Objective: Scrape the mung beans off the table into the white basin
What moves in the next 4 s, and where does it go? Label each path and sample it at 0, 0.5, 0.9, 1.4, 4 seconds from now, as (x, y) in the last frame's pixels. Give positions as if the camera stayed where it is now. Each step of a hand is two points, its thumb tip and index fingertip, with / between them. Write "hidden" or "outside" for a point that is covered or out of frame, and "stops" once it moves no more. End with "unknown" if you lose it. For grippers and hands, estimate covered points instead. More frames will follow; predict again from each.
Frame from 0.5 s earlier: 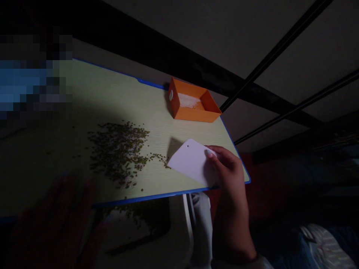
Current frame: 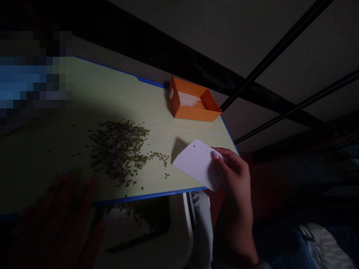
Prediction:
white plastic scraper: (198, 164) (189, 171) (179, 180) (174, 175) (178, 155)
right hand: (213, 155)/(210, 153) (205, 162)/(202, 159) (195, 168)/(192, 165) (192, 164)/(189, 161) (193, 147)/(190, 143)

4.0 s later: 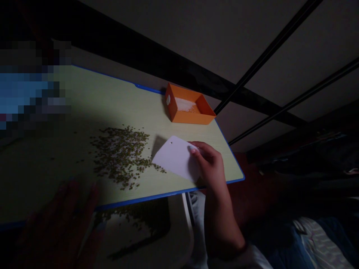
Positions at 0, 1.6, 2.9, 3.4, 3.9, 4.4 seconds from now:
white plastic scraper: (177, 158) (186, 171) (195, 170) (190, 173) stops
right hand: (191, 149)/(189, 146) (199, 160)/(195, 157) (209, 160)/(208, 158) (206, 163)/(204, 160) (208, 163)/(206, 161) (205, 163)/(202, 161)

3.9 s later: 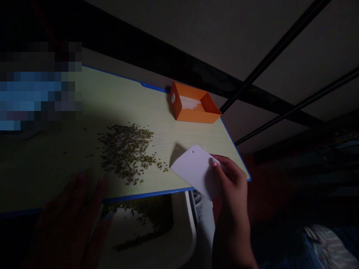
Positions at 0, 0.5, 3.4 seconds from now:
white plastic scraper: (195, 170) (193, 170) (204, 159)
right hand: (212, 162)/(210, 160) (209, 162)/(206, 160) (218, 176)/(210, 165)

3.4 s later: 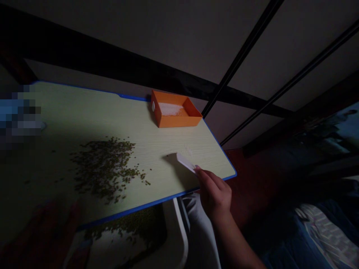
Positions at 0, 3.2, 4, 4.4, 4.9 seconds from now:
white plastic scraper: (187, 164) (184, 175) (176, 179) (170, 182) (174, 186)
right hand: (203, 179)/(193, 169) (197, 184)/(189, 182) (192, 181)/(185, 183) (189, 181)/(179, 181) (192, 184)/(184, 185)

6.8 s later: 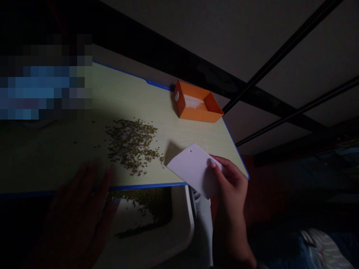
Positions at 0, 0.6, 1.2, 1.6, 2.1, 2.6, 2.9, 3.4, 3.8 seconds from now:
white plastic scraper: (192, 169) (189, 170) (195, 168) (192, 160) (190, 162) (189, 166) (172, 188) (174, 182) (172, 179)
right hand: (210, 164)/(209, 159) (206, 163)/(205, 158) (211, 160)/(210, 156) (207, 153)/(206, 149) (202, 153)/(202, 150) (206, 161)/(206, 158) (198, 206)/(186, 200) (195, 206)/(183, 198) (192, 202)/(180, 195)

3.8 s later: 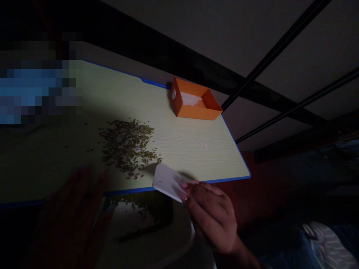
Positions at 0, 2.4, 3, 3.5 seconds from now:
white plastic scraper: (170, 182) (184, 145) (162, 155) (184, 154)
right hand: (192, 206)/(179, 199) (200, 155)/(194, 150) (180, 161)/(170, 159) (197, 162)/(190, 157)

